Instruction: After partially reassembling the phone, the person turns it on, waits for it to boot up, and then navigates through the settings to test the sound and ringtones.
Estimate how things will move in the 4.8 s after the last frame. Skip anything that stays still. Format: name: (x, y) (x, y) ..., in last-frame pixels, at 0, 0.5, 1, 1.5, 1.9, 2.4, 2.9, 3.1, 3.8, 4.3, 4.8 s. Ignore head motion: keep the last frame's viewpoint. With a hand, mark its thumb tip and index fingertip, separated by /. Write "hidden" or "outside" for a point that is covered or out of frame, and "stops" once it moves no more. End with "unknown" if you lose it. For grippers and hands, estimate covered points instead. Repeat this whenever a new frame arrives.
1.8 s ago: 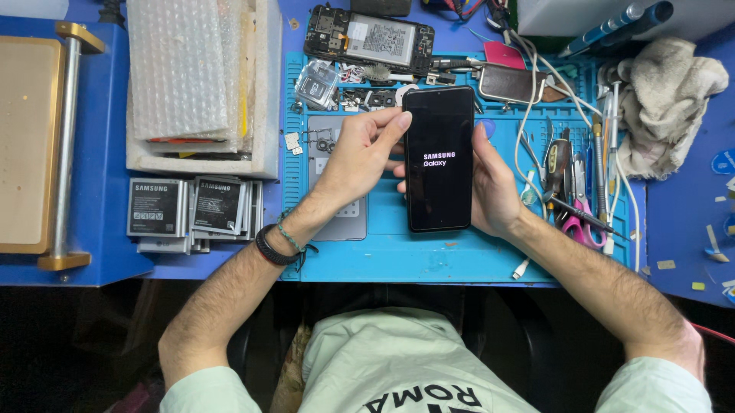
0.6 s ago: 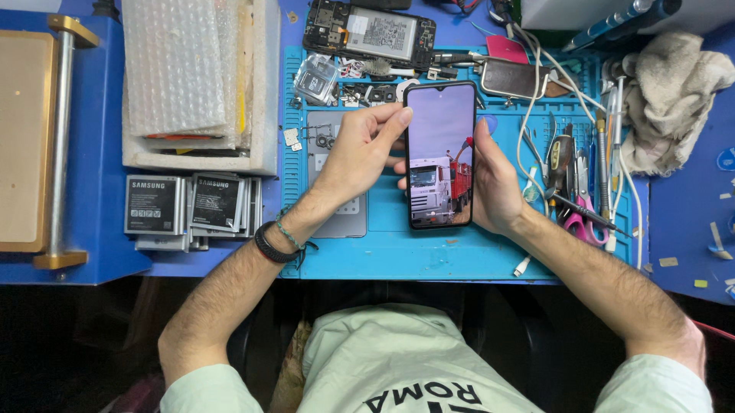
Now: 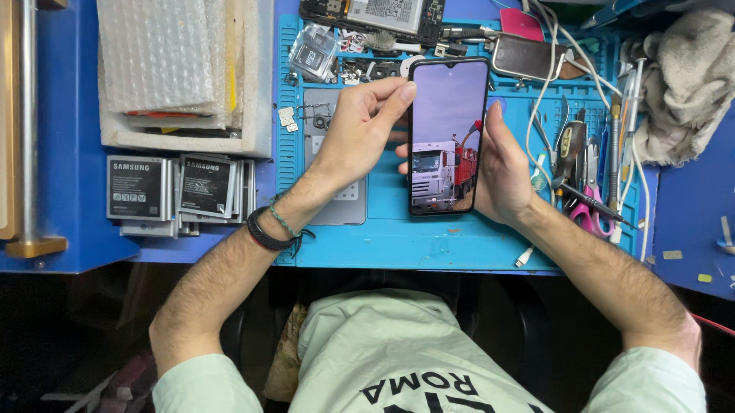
black Samsung Galaxy smartphone: (446, 138) (428, 120) (427, 111) (434, 111) (432, 112) (437, 115) (436, 115) (435, 116) (441, 118) (451, 121) (441, 117)
left hand: (415, 91)/(433, 87) (391, 73)/(407, 78) (386, 67)/(404, 62) (393, 75)/(411, 56) (390, 73)/(408, 54) (395, 79)/(414, 60) (392, 77)/(410, 55) (393, 76)/(411, 56) (406, 86)/(418, 59) (420, 101)/(426, 69) (406, 87)/(417, 61)
right hand: (495, 112)/(417, 117) (460, 140)/(420, 110) (475, 145)/(433, 101) (438, 166)/(433, 107) (440, 159)/(432, 109) (435, 163)/(429, 122) (474, 124)/(414, 119) (472, 125)/(418, 114) (423, 179)/(444, 105) (434, 158)/(441, 124) (463, 132)/(439, 110)

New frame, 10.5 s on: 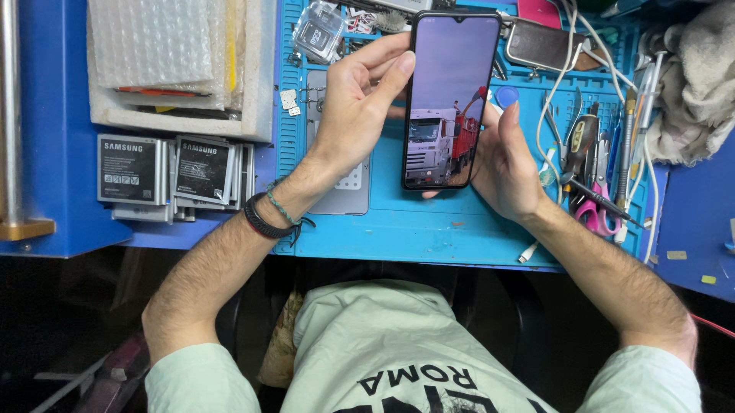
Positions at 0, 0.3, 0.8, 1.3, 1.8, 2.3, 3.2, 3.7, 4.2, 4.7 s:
black Samsung Galaxy smartphone: (448, 101) (447, 102) (447, 103) (447, 103) (457, 128) (461, 134) (448, 120) stops
left hand: (412, 61)/(427, 38) (410, 61)/(425, 37) (412, 59)/(425, 41) (412, 61)/(426, 42) (435, 86)/(444, 67) (437, 92)/(444, 70) (416, 68)/(430, 62) stops
right hand: (513, 106)/(440, 85) (510, 107)/(440, 92) (502, 111)/(441, 94) (480, 119)/(444, 94) (519, 73)/(514, 75) (504, 71)/(514, 77) (488, 97)/(489, 67) (483, 99)/(488, 69) stops

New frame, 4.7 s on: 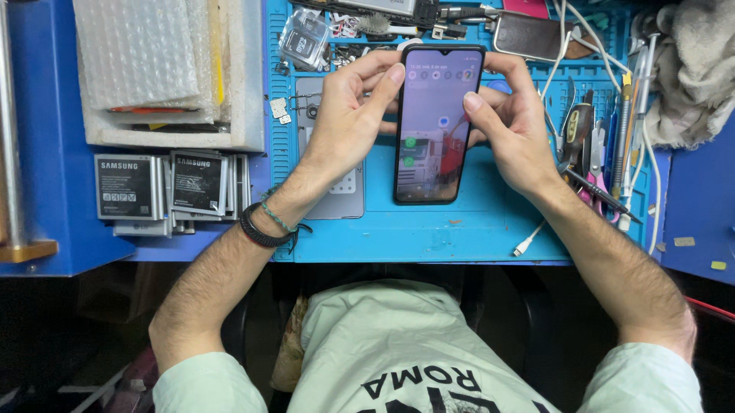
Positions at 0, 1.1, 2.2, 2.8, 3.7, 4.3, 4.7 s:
right hand: (468, 98)/(472, 68) (465, 101)/(469, 67) (460, 69)/(477, 61) (465, 96)/(471, 52) (481, 84)/(474, 55) (496, 61)/(478, 62) (480, 86)/(462, 60)

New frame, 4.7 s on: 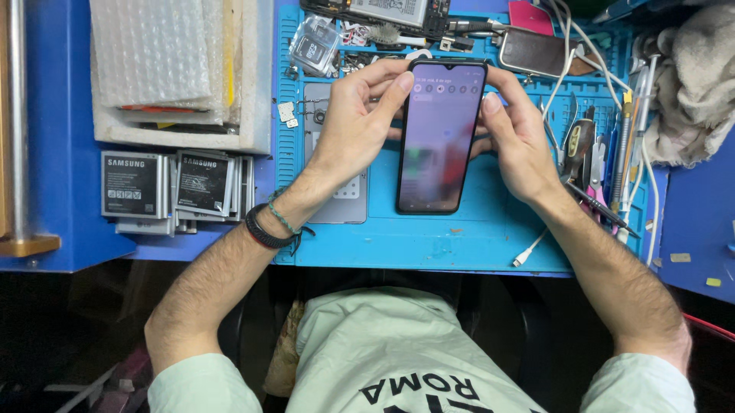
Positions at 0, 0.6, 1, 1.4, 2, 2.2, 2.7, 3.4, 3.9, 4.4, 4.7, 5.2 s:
black Samsung Galaxy smartphone: (439, 137) (439, 138) (438, 139) (439, 138) (438, 138) (437, 137) (430, 113) (437, 101) stops
left hand: (411, 81)/(422, 72) (410, 83)/(422, 69) (410, 83)/(421, 72) (410, 83)/(422, 71) (410, 83)/(421, 73) (408, 79)/(417, 70) (390, 59)/(397, 41) (402, 74)/(409, 53) stops
right hand: (487, 100)/(469, 73) (491, 99)/(470, 73) (490, 100)/(469, 74) (490, 100)/(470, 72) (491, 101)/(468, 73) (489, 105)/(463, 72) (467, 128)/(450, 111) (440, 152)/(460, 76) (477, 112)/(460, 99) (472, 116)/(461, 99) (442, 145)/(457, 103) (451, 136)/(456, 103)

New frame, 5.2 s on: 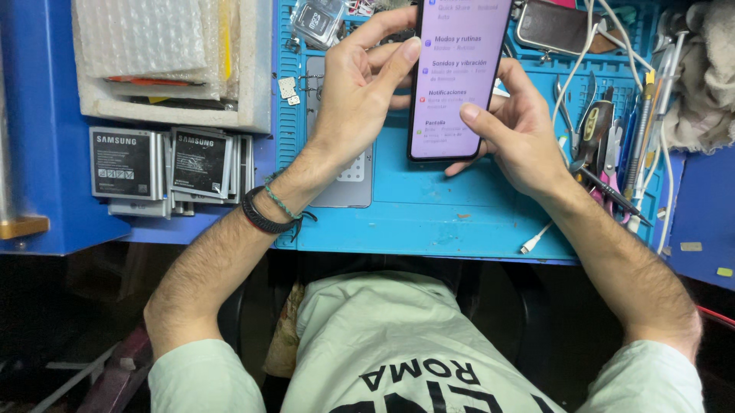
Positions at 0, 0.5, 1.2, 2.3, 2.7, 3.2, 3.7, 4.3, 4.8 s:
right hand: (464, 112)/(469, 77) (472, 109)/(473, 80) (519, 73)/(473, 64) (518, 71)/(471, 66) (517, 70)/(470, 63) (476, 97)/(470, 66) (499, 81)/(480, 64) (469, 109)/(477, 59) (483, 93)/(480, 63)

